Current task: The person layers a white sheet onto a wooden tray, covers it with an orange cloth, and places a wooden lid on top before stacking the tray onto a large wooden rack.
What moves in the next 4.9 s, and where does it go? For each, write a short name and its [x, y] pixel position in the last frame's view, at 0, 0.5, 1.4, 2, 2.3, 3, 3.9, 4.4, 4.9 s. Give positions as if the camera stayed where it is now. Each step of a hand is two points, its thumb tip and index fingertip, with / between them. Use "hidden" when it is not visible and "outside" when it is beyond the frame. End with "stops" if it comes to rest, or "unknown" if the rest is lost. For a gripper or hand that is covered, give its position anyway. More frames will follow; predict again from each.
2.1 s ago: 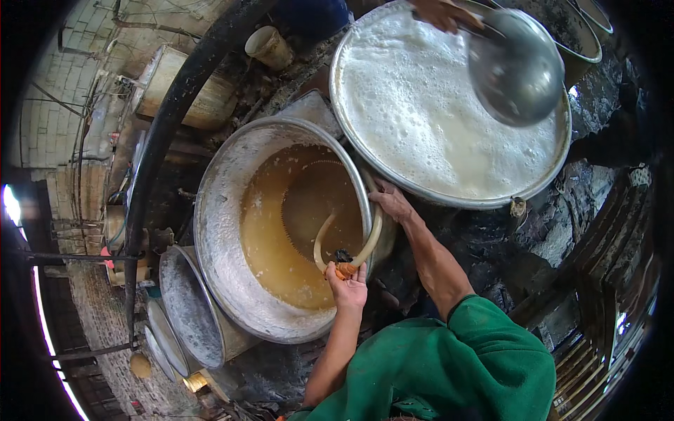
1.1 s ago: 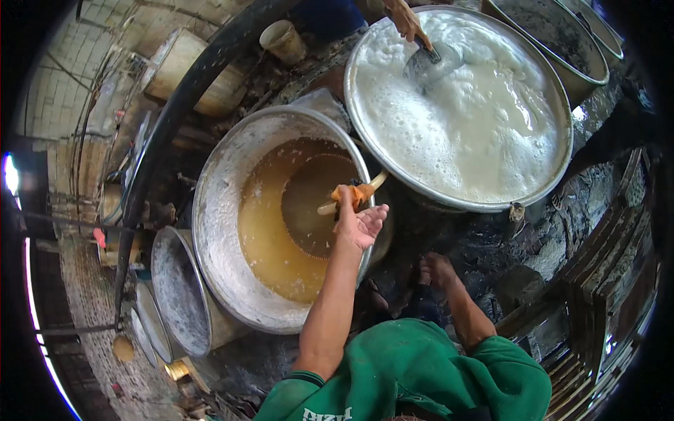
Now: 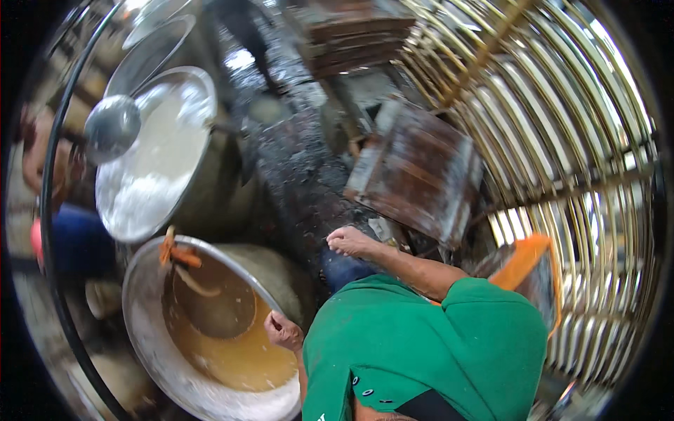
brown wooden press lid: [527, 282] [527, 282] [527, 282] [526, 347] [511, 312] [508, 317] [516, 347] stops
dark wooden mold tray: hidden [508, 324] [508, 324] [508, 330] [506, 313] [501, 319] [500, 337] [497, 334] [498, 329]
orange cloth: [523, 261] [523, 261] [523, 261] [479, 370] [460, 349] [467, 368] [524, 309] [518, 313] [520, 313]
left hand: [274, 314]/[274, 314] [278, 304]/[273, 306] [294, 283]/[283, 284] [431, 303]/[431, 303] [478, 297]/[463, 295] [468, 321]/[450, 319] [489, 309]/[476, 304] [485, 329]/[491, 321] [492, 348]/[497, 336]
right hand: [332, 244]/[330, 247] [391, 286]/[387, 283] [499, 382]/[496, 383] [494, 387]/[494, 382] [492, 385]/[494, 379] [493, 388]/[492, 383] [463, 401]/[461, 400] [467, 400]/[458, 394] [465, 392]/[457, 390]

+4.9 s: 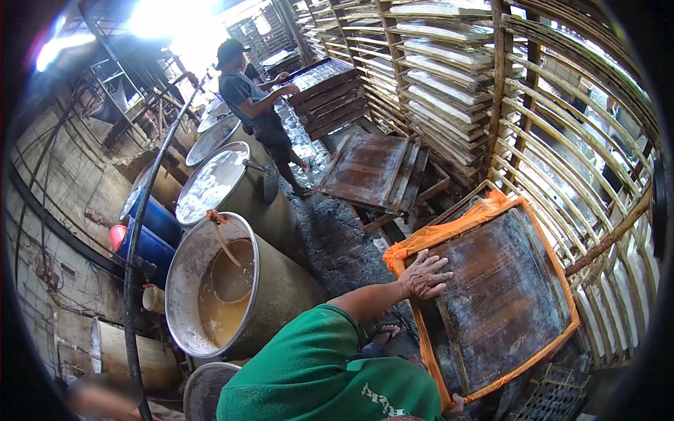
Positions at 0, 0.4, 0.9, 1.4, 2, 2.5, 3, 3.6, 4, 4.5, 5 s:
brown wooden press lid: [495, 295] [489, 295] [490, 293] [535, 212] hidden hidden hidden hidden hidden hidden hidden
dark wooden mold tray: [489, 295] [483, 296] [486, 298] [545, 223] [459, 256] [458, 257] [455, 260] [455, 260] [459, 260] [452, 275] [453, 271]
orange cloth: [453, 229] [452, 231] [442, 231] [437, 262] [405, 306] [426, 323] [433, 327] [438, 218] stops
right hand: [461, 390]/[454, 389] [455, 393]/[449, 393] [471, 409]/[467, 410] [609, 245]/[614, 228] [443, 371]/[448, 359] [461, 372]/[472, 367] [465, 370]/[471, 366] [445, 401]/[447, 401] [489, 328]/[498, 333] [492, 322]/[498, 335] [515, 306]/[508, 319]

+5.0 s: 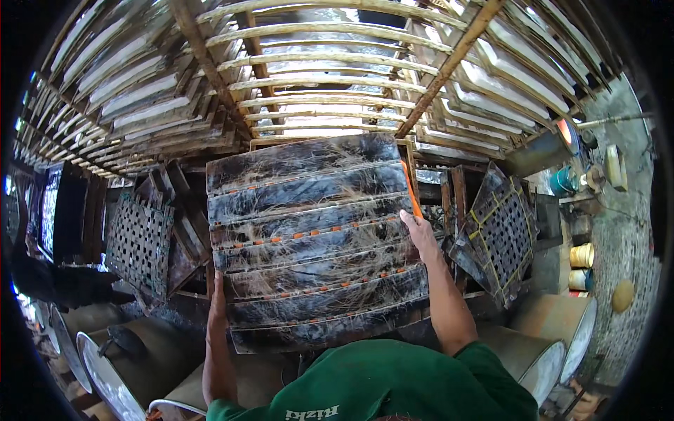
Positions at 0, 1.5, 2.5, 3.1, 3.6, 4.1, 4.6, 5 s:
dark wooden mold tray: [316, 242] [560, 152] [490, 226] [488, 221] stops
orange cloth: [412, 195] [412, 195] [412, 195] [412, 195] [412, 195] [271, 214] [259, 217] [266, 239]
left hand: [214, 274]/[222, 270] [368, 211]/[380, 189] [443, 269]/[429, 269] [446, 275]/[431, 272] [255, 326]/[260, 305] [196, 307]/[214, 305] [210, 306]/[212, 307] [189, 320]/[197, 310]

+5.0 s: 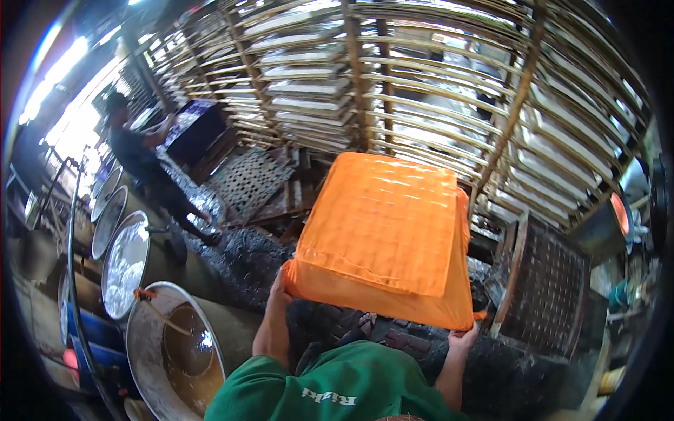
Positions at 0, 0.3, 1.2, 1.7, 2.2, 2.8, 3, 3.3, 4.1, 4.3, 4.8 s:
orange cloth: [381, 237] [377, 243] [422, 110] [425, 145] [436, 129] [447, 142] [474, 139] [568, 111] [548, 268] stops
white tofu slab: hidden hidden [381, 215] [381, 215] [381, 215] [376, 213] [378, 212] [386, 215] [382, 222] [384, 216] [397, 221]
left hand: [278, 271]/[290, 268] [264, 255]/[273, 255] [418, 99]/[411, 73] [415, 146]/[419, 131] [353, 137]/[348, 137] [328, 150]/[342, 170] [328, 148]/[343, 166] [328, 149]/[345, 167] [304, 179]/[321, 203] [304, 179]/[317, 197] [328, 173]/[343, 191]
right hand: [474, 318]/[468, 314] [463, 324]/[456, 316] [475, 84]/[463, 82] [421, 132]/[422, 125] [468, 101]/[466, 95] [490, 104]/[485, 103] [525, 79]/[530, 80] [610, 112]/[616, 115] [465, 230]/[456, 236] [450, 215]/[431, 222] [478, 229]/[457, 234]

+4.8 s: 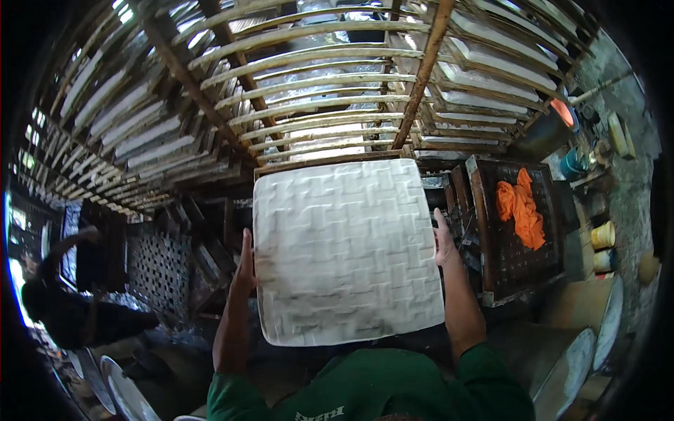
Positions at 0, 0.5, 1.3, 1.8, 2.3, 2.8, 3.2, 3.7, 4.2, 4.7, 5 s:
stack of woven bamboo trays: hidden hidden outside outside outside outside [324, 17] [329, 68] [373, 41] [479, 94] [440, 170]
left hand: [237, 234]/[264, 237] [257, 262]/[249, 262] [284, 362]/[284, 364] [271, 18]/outside outside [239, 11]/outside [148, 131]/[142, 80] [129, 107]/[138, 107] [174, 28]/[171, 33] unknown
right hand: [441, 214]/[417, 225] [440, 216]/[432, 218] [365, 288]/[369, 253] [496, 288]/[498, 284] [484, 328]/[488, 325] [582, 151]/[550, 137] [540, 81]/[516, 71] [498, 146]/[483, 128] [503, 166]/[486, 170] [439, 210]/[416, 195] [366, 234]/[356, 212]

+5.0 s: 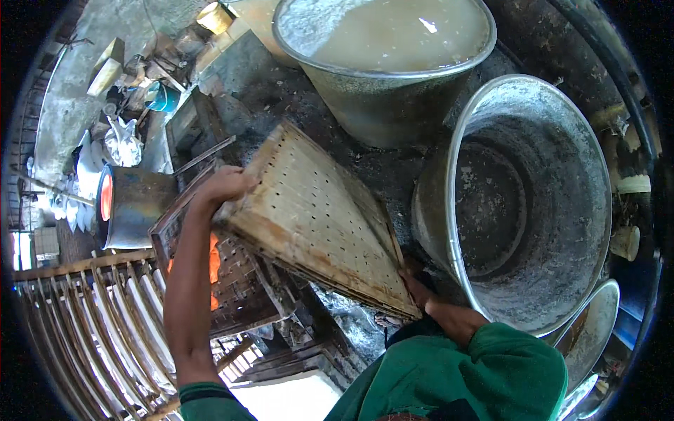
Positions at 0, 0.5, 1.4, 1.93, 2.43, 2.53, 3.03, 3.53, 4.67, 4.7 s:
stack of woven bamboo trays: [321, 226] [359, 215] [387, 167] [387, 167] [387, 167] [387, 167] [387, 167] [387, 167] hidden hidden
woven bamboo tray: hidden hidden [367, 175] [368, 188] [375, 180] [376, 177] [541, 240] hidden outside outside
left hand: [264, 180]/[259, 182] [309, 131]/[307, 134] [359, 349]/[349, 348] [408, 393]/[403, 395] [397, 387]/[386, 387] [389, 369]/[376, 367] [490, 290]/[481, 263] outside outside outside
right hand: [404, 259]/[392, 269] [409, 255]/[400, 263] [383, 187]/[385, 183] [370, 187]/[378, 179] [365, 152]/[366, 141] [362, 139]/[358, 127] unknown

